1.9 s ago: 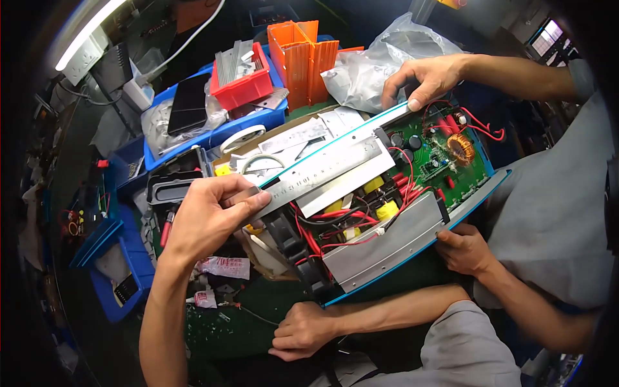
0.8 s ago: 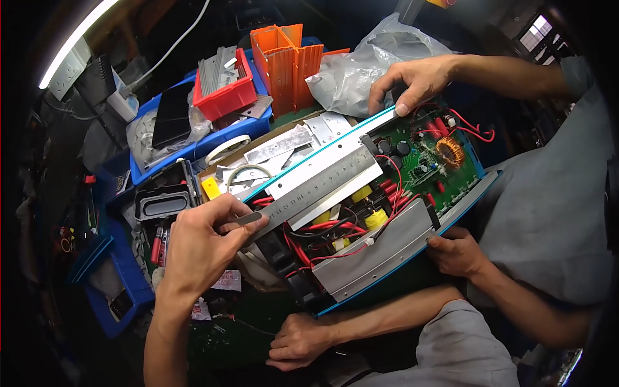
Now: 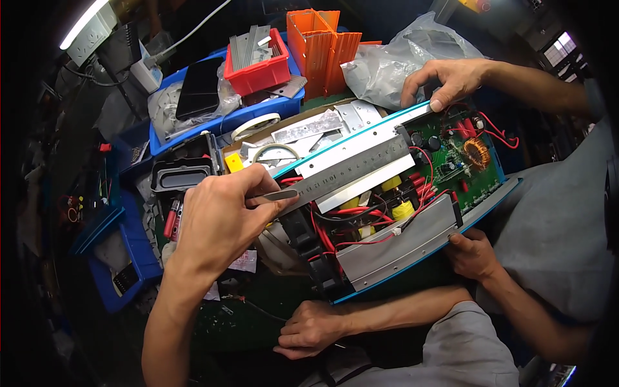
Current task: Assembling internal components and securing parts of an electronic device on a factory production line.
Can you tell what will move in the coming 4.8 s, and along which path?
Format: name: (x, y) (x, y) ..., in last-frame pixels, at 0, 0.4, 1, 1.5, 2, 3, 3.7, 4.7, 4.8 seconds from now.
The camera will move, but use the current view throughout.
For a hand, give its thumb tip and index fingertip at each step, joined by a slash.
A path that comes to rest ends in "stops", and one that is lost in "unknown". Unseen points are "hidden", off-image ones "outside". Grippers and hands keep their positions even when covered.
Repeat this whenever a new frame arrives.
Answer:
steel ruler: (332, 179) (316, 181) (376, 240) (371, 237) (377, 237) (381, 237) (381, 242) (381, 246) (379, 249)
metal tweezers: (274, 197) (251, 202) (315, 266) (319, 258) (326, 256) (323, 259) (332, 257) (336, 267) (334, 273)
left hand: (284, 202)/(264, 197) (270, 212)/(257, 208) (322, 268)/(326, 256) (319, 261)/(323, 250) (323, 260)/(331, 243) (316, 264)/(332, 244) (313, 260)/(335, 243) (316, 271)/(336, 253) (313, 275)/(333, 259)
right hand: (276, 348)/(297, 341) (274, 347)/(294, 340) (270, 346)/(286, 336) (272, 347)/(291, 337) (273, 345)/(294, 335) (270, 345)/(289, 335) (273, 345)/(291, 336) (273, 339)/(288, 329) (271, 340)/(286, 329)

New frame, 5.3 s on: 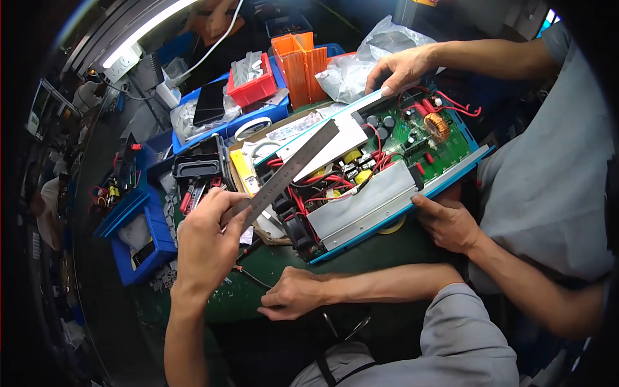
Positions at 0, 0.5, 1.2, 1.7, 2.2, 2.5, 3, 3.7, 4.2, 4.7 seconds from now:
steel ruler: (274, 186) (262, 188) (259, 171) (277, 160) (280, 206) (285, 204) (280, 233) (253, 294) (258, 332) (304, 332)
metal tweezers: (235, 210) (221, 220) (222, 191) (248, 170) (261, 187) (275, 170) (244, 236) (219, 316) (239, 346) (286, 333)
left hand: (243, 212)/(242, 202) (230, 220)/(230, 213) (229, 194)/(225, 190) (245, 182)/(238, 177) (270, 191)/(267, 192) (285, 176)/(277, 178) (264, 233)/(266, 229) (235, 314)/(238, 306) (250, 348)/(247, 341) (295, 340)/(292, 335)
right hand: (263, 310)/(283, 303) (262, 310)/(280, 303) (263, 312)/(281, 303) (261, 310)/(281, 302) (261, 312)/(281, 304) (262, 311)/(281, 303) (263, 312)/(280, 305) (264, 295)/(270, 291) (278, 301)/(284, 310) (300, 350)/(301, 344)

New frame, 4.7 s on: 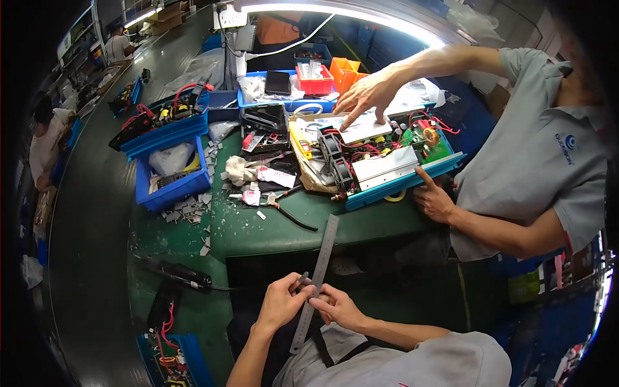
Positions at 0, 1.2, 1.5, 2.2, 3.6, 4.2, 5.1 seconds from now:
steel ruler: (316, 283) (369, 226) (371, 210) (361, 206) (282, 300) (385, 232) (481, 220)
metal tweezers: (299, 283) (273, 283) (276, 285) (275, 288) hidden (268, 290) (273, 288)
left hand: (308, 289)/(303, 286) (283, 283)/(287, 289) (287, 286)/(290, 290) (289, 289)/(290, 292) (289, 290)/(290, 277) (283, 287)/(285, 276) (288, 291)/(288, 284)
right hand: (310, 301)/(308, 299) (353, 232)/(345, 232) (355, 212)/(347, 212) (349, 206)/(341, 206) (291, 331)/(297, 333) (368, 260)/(358, 261) (452, 238)/(443, 227)

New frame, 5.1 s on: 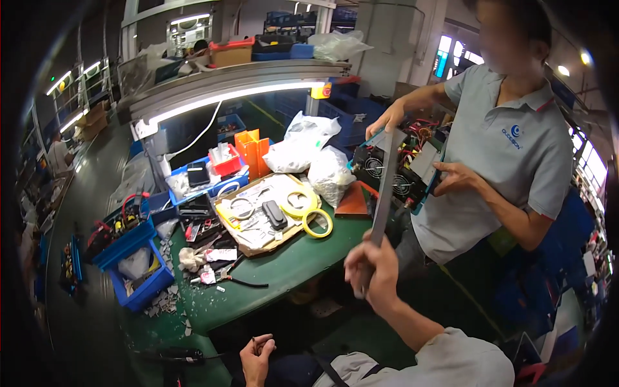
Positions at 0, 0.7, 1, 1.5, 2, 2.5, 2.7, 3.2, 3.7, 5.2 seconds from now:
steel ruler: (380, 218) (408, 196) (341, 278) (313, 250) (306, 249) stops
metal tweezers: (255, 345) (257, 348) (260, 347) (260, 344) (256, 347) (271, 342) (271, 332) (274, 322) hidden hidden
black electric screwdriver: (176, 356) (176, 356) (176, 356) (176, 356) (176, 356) (176, 356) (176, 356) (176, 356) (174, 349) (187, 291)
left hand: (268, 343)/(267, 338) (271, 344)/(270, 340) (275, 345)/(272, 341) (274, 344)/(272, 339) (267, 347)/(268, 342) (278, 342)/(274, 341) (274, 335)/(270, 340) (278, 331)/(275, 335) outside outside
right hand: (365, 244)/(356, 238) (386, 213)/(373, 210) (324, 293)/(319, 292) (305, 250)/(302, 269) (333, 287)/(332, 303) (295, 311)/(295, 322) (261, 312)/(268, 325) (193, 359)/(172, 340) (200, 347)/(175, 334) (219, 296)/(220, 278)

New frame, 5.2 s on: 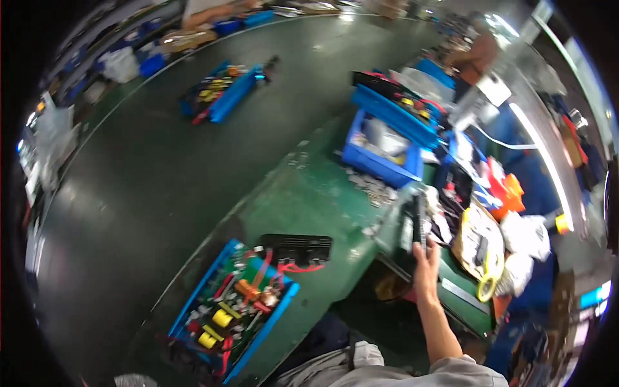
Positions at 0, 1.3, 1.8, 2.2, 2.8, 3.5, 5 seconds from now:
open blue inverter with circuit board: (221, 92) (195, 112) (208, 119) (191, 149) (141, 195) (119, 222) (94, 308)
left hand: (198, 386)/outside (206, 382)/outside (202, 383)/outside (202, 386)/outside outside outside outside
right hand: (414, 249)/(422, 239) (216, 103)/(220, 113) (253, 104)/(253, 105) (241, 134)/(239, 127) (149, 203)/(168, 197) (165, 192)/(159, 184) (325, 303)/(316, 298)

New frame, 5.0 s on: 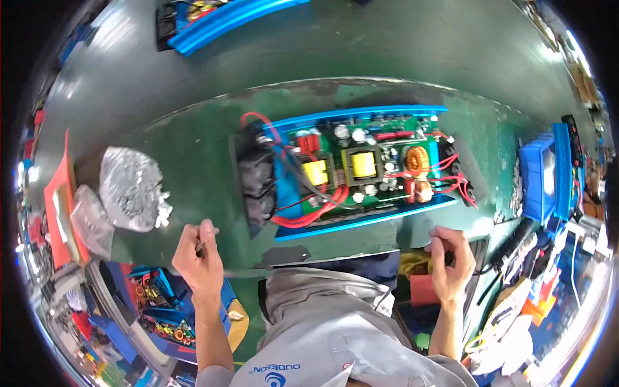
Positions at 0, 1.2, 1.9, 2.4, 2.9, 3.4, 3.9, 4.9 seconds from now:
metal tweezers: (203, 243) (279, 284) (286, 247) (313, 238) (288, 230) (286, 237) (292, 238) (296, 194)
black electric screwdriver: (513, 244) (513, 244) (513, 244) (513, 244) (513, 244) (517, 259) (359, 285) (356, 265)
small metal clip: hidden hidden (361, 249) (369, 245) (344, 223) hidden hidden hidden
left hand: (201, 225)/(204, 236) (260, 277)/(266, 271) (300, 246)/(300, 230) (325, 249)/(323, 227) (302, 231)/(303, 224) (296, 225)/(302, 226) (300, 226)/(304, 227) (316, 193)/(312, 179)
right hand: (437, 241)/(437, 231) (307, 298)/(304, 278) (372, 251)/(367, 240) (374, 250)/(372, 233) (488, 253)/(502, 252) (504, 271)/(509, 266) (349, 320)/(363, 295) (376, 284)/(353, 280)

